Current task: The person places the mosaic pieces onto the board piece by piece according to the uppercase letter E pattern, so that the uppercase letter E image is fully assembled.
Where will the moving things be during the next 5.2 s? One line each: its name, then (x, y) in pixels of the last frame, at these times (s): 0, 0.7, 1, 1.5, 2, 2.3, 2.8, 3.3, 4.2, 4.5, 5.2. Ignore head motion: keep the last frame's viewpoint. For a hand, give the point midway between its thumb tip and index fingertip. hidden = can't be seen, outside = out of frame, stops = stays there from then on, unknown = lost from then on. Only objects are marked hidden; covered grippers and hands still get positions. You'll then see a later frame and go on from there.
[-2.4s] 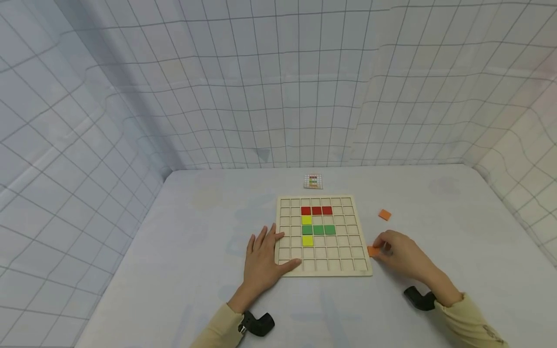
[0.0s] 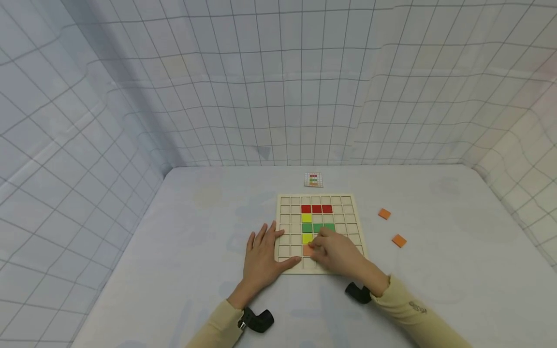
orange square tile: (399, 241) (399, 241) (398, 241) (396, 242) (385, 248) (364, 242) (328, 249) (321, 250) stops
right hand: (301, 251) (325, 254) (367, 237) (387, 245) (375, 249) (354, 245) (318, 250) (312, 249) (314, 251) (315, 251) (359, 216)

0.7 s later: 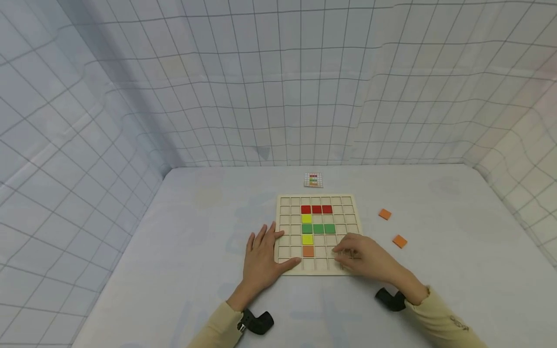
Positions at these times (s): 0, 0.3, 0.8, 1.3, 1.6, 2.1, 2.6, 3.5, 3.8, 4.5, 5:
orange square tile: (399, 242) (399, 242) (397, 243) (386, 249) (364, 243) (329, 250) (321, 251) stops
right hand: (325, 256) (367, 238) (388, 246) (375, 250) (355, 246) (318, 251) (312, 250) (314, 252) (315, 252) (360, 217) (371, 222)

